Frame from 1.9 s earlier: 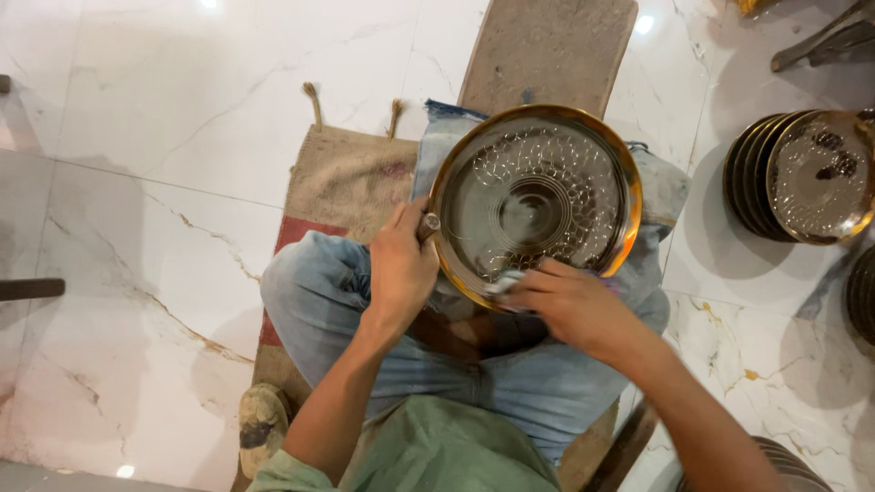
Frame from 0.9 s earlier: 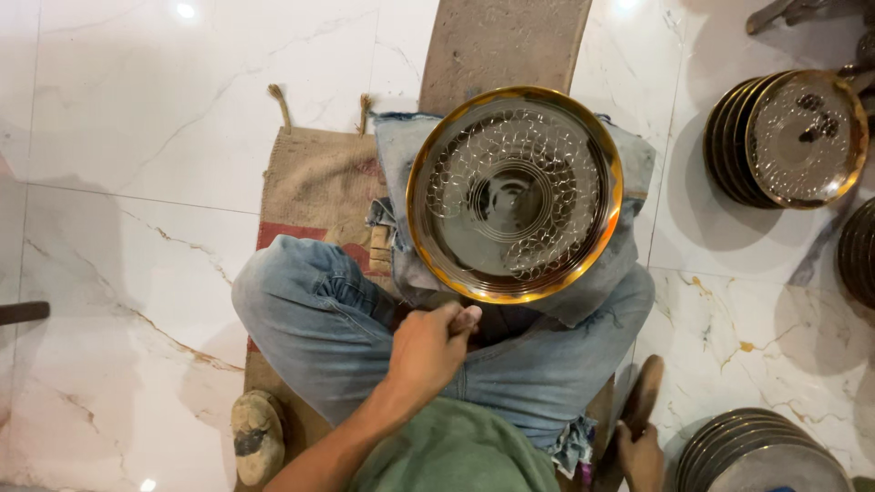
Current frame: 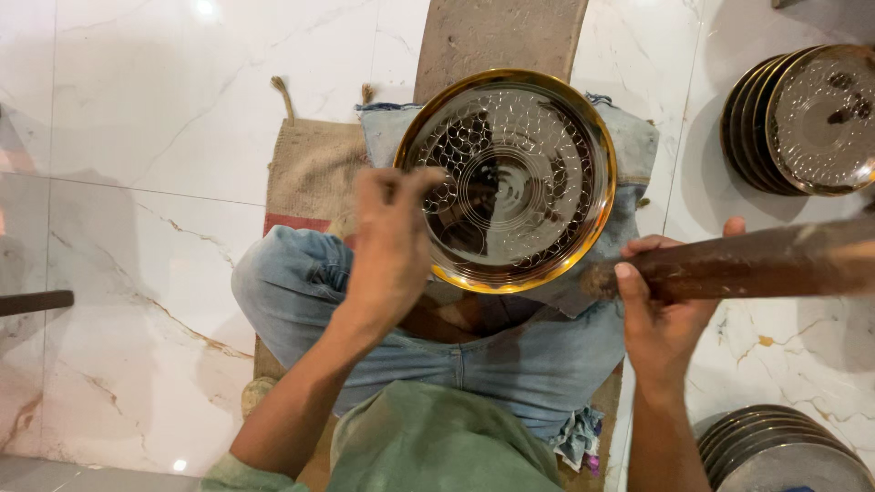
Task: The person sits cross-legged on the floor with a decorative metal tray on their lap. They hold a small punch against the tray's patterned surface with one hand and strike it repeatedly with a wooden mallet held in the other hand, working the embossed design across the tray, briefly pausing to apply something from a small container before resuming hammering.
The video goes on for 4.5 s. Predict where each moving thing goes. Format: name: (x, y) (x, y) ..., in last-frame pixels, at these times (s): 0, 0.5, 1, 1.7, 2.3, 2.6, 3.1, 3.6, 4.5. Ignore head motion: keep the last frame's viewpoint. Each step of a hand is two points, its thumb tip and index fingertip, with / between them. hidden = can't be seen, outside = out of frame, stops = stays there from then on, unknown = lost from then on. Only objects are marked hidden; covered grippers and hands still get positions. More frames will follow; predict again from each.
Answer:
small metal punch: (395, 198) (520, 205) (521, 204) (542, 227) (546, 259) (508, 194) (565, 219) (573, 240) (500, 208)
wooden mallet stick: (752, 265) (701, 212) (630, 198) (681, 226) (621, 302) (632, 318) (707, 340) (661, 335) (601, 242)
left hand: (420, 219)/(436, 180) (527, 233)/(529, 188) (529, 233)/(535, 198) (532, 249)/(541, 223) (525, 274)/(561, 250) (526, 221)/(535, 193) (546, 237)/(590, 199) (547, 247)/(591, 233) (511, 219)/(510, 186)
right hand: (630, 271)/(740, 227) (640, 295)/(733, 216) (676, 272)/(664, 184) (669, 319)/(675, 243) (623, 357)/(683, 309) (596, 369)/(662, 325) (621, 321)/(695, 293) (608, 383)/(630, 347) (623, 308)/(659, 217)

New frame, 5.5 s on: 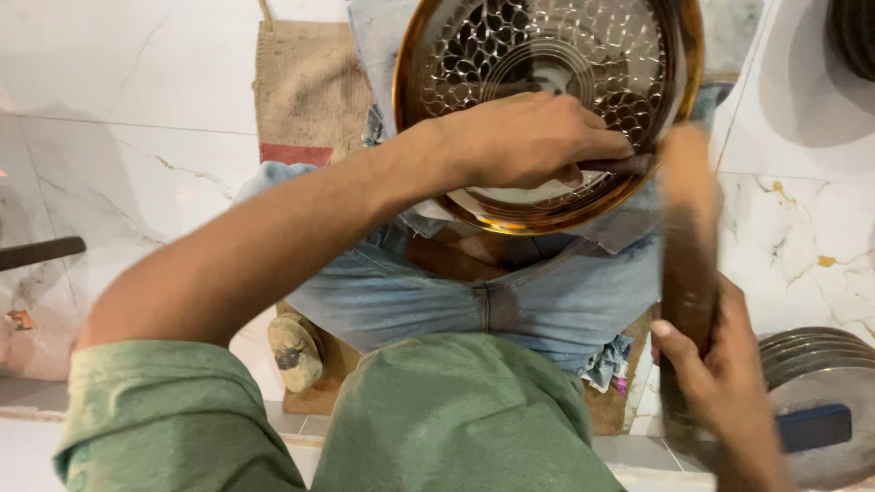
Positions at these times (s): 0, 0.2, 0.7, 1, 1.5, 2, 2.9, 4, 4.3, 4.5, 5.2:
round gold-rimmed metal tray: (547, 89) (547, 89) (547, 89) (547, 89) (547, 89) (546, 98) (521, 87) stops
small metal punch: (612, 165) (606, 200) (587, 143) (546, 128) (325, 34) (331, 31) (470, 124) (583, 124) (610, 169) (602, 176) (501, 137)
wooden mallet stick: (688, 280) (682, 313) (758, 223) (679, 175) (730, 150) (762, 89) (755, 50) (713, 146) (717, 218) (668, 223) (640, 57)
left hand: (584, 175)/(634, 155) (585, 194)/(595, 191) (553, 158)/(588, 128) (538, 152)/(549, 104) (357, 46)/(341, 13) (354, 35)/(346, 50) (508, 135)/(497, 120) (570, 146)/(603, 97) (578, 177)/(630, 157) (571, 189)/(629, 165) (522, 158)/(510, 131)
right hand: (657, 320)/(688, 284) (601, 341)/(619, 321) (693, 295)/(727, 257) (713, 284)/(744, 194) (650, 224)/(714, 170) (673, 144)/(709, 82) (677, 127)/(757, 61) (734, 221)/(794, 129) (669, 268)/(752, 231) (647, 272)/(737, 231) (756, 176)/(673, 72)

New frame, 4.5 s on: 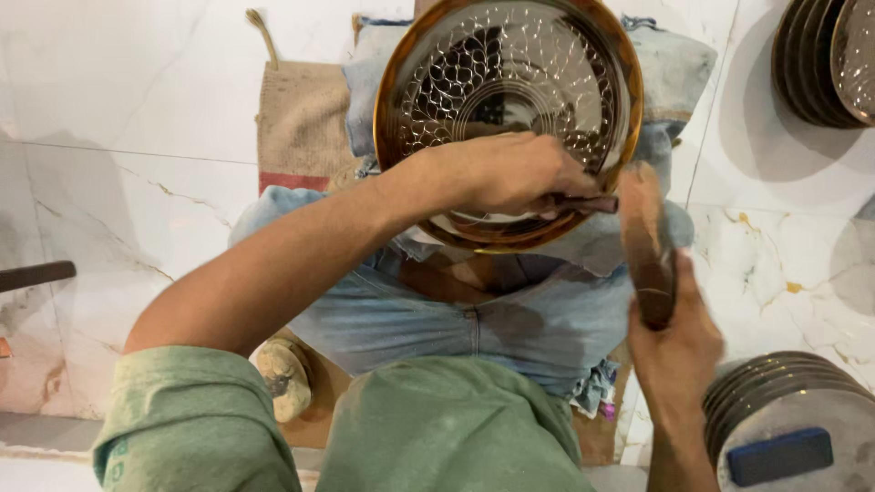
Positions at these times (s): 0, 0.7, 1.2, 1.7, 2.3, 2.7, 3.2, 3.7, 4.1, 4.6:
small metal punch: (585, 204) (492, 168) (545, 154) (584, 210) (553, 179) (496, 175) (556, 172) (578, 211) (575, 246) (533, 180)
wooden mallet stick: (648, 249) (612, 100) (810, 183) (661, 258) (736, 200) (674, 129) (790, 165) (743, 271) (649, 315) (736, 175)
left hand: (557, 216)/(609, 194) (512, 187)/(500, 162) (544, 186)/(551, 130) (559, 221)/(597, 200) (522, 204)/(561, 169) (510, 200)/(500, 174) (542, 202)/(565, 150) (546, 230)/(590, 201) (545, 248)/(580, 244) (505, 204)/(537, 173)
right hand: (631, 295)/(711, 256) (719, 202)/(640, 112) (697, 227)/(750, 146) (632, 313)/(706, 271) (684, 279)/(720, 193) (673, 205)/(644, 113) (726, 246)/(803, 188) (652, 309)/(721, 260) (599, 331)/(693, 320) (681, 259)/(718, 173)

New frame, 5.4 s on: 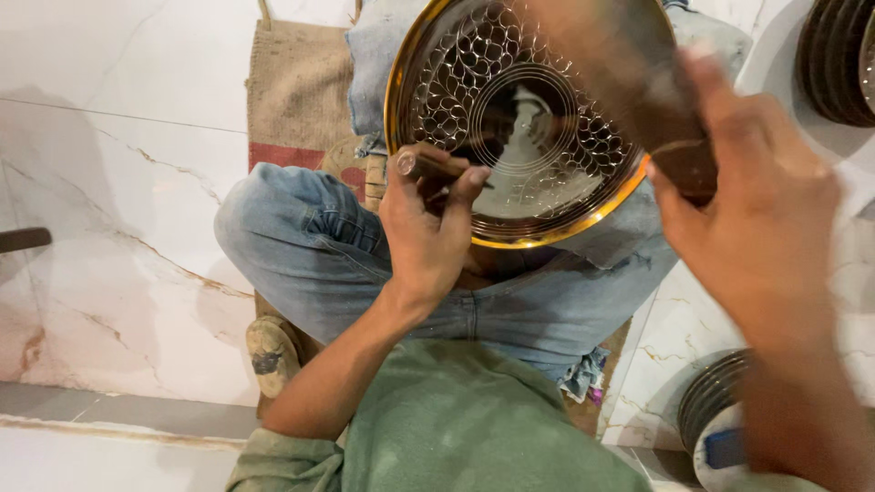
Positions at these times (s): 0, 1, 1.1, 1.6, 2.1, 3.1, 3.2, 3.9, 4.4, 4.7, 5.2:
small metal punch: (435, 168) (498, 156) (515, 156) (576, 216) (544, 157) (498, 161) (511, 173) (545, 170) (538, 171) (481, 154) (499, 162)
wooden mallet stick: (636, 85) (623, 117) (650, 112) (706, 277) (738, 217) (602, 110) (628, 160) (666, 286) (633, 181) (617, 91) (619, 155)
left hand: (479, 174)/(449, 162) (513, 183)/(505, 138) (513, 190)/(523, 141) (544, 231)/(594, 206) (531, 193)/(552, 134) (509, 187)/(506, 150) (516, 189)/(523, 145) (523, 203)/(567, 154) (502, 188)/(545, 147) (492, 186)/(486, 144) (498, 191)/(506, 148)
right hand: (662, 171)/(690, 68) (693, 193)/(703, 116) (686, 189)/(713, 86) (631, 300)/(728, 274) (660, 265)/(770, 220) (682, 182)/(671, 78) (702, 216)/(704, 117) (606, 321)/(692, 284) (676, 242)/(679, 168) (667, 180)/(650, 76) (705, 224)/(664, 125)

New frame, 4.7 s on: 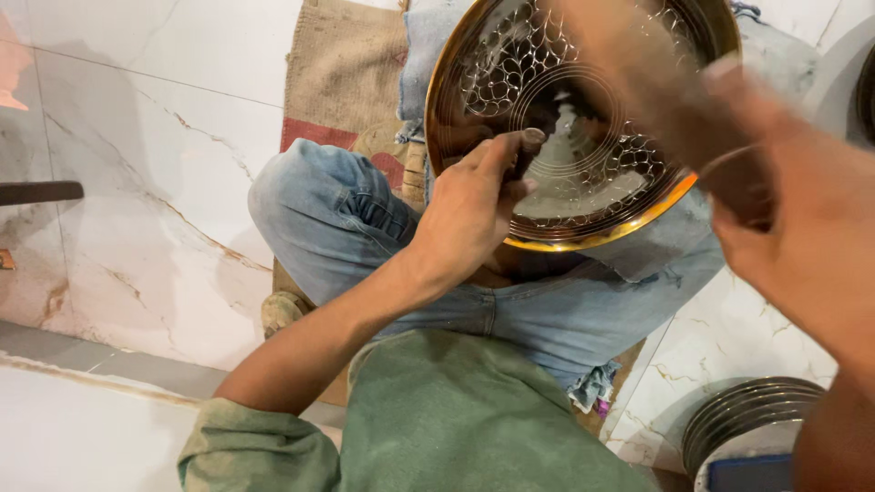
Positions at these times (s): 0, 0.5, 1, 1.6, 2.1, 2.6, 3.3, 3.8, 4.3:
small metal punch: (524, 153) (540, 163) (562, 171) (585, 176) (490, 174) (522, 160) (599, 211) (587, 165) (541, 163)
wooden mallet stick: (677, 102) (665, 168) (736, 175) (708, 188) (615, 72) (849, 94) (676, 246) (699, 276) (695, 135)
left hand: (530, 186)/(530, 143) (535, 192)/(549, 149) (544, 204)/(569, 158) (560, 203)/(593, 159) (518, 190)/(495, 172) (537, 186)/(526, 141) (567, 230)/(611, 199) (568, 207)/(605, 149) (538, 197)/(551, 145)
right hand: (716, 199)/(716, 90) (747, 248)/(718, 143) (695, 264)/(785, 180) (737, 266)/(763, 192) (706, 185)/(677, 52) (738, 156)/(781, 73) (679, 297)/(749, 245) (635, 308)/(718, 284) (719, 255)/(714, 152)

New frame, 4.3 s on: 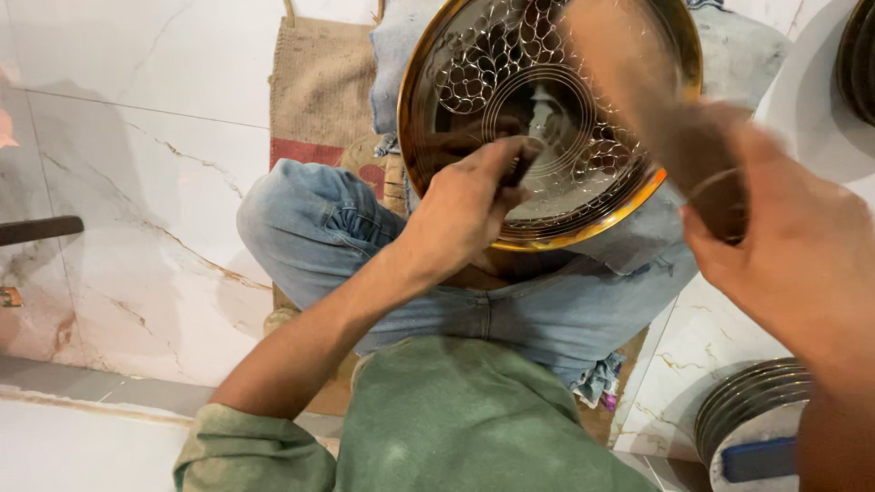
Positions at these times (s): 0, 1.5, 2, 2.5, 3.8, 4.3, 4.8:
small metal punch: (521, 163) (436, 174) (440, 170) (451, 180) (506, 157) (455, 196) (453, 225)
wooden mallet stick: (670, 123) (818, 127) (496, 103) (553, 53) (773, 143) (542, 146) (474, 152)
left hand: (522, 197)/(529, 144) (472, 186)/(444, 163) (470, 184)/(448, 170) (484, 185)/(458, 174) (509, 184)/(507, 136) (482, 195)/(459, 184) (476, 206)/(440, 182)
right hand: (706, 241)/(689, 139) (675, 195)/(837, 113) (596, 168)/(499, 18) (624, 134)/outside (682, 177)/(720, 141) (643, 179)/(534, 101) (585, 166)/(466, 86)

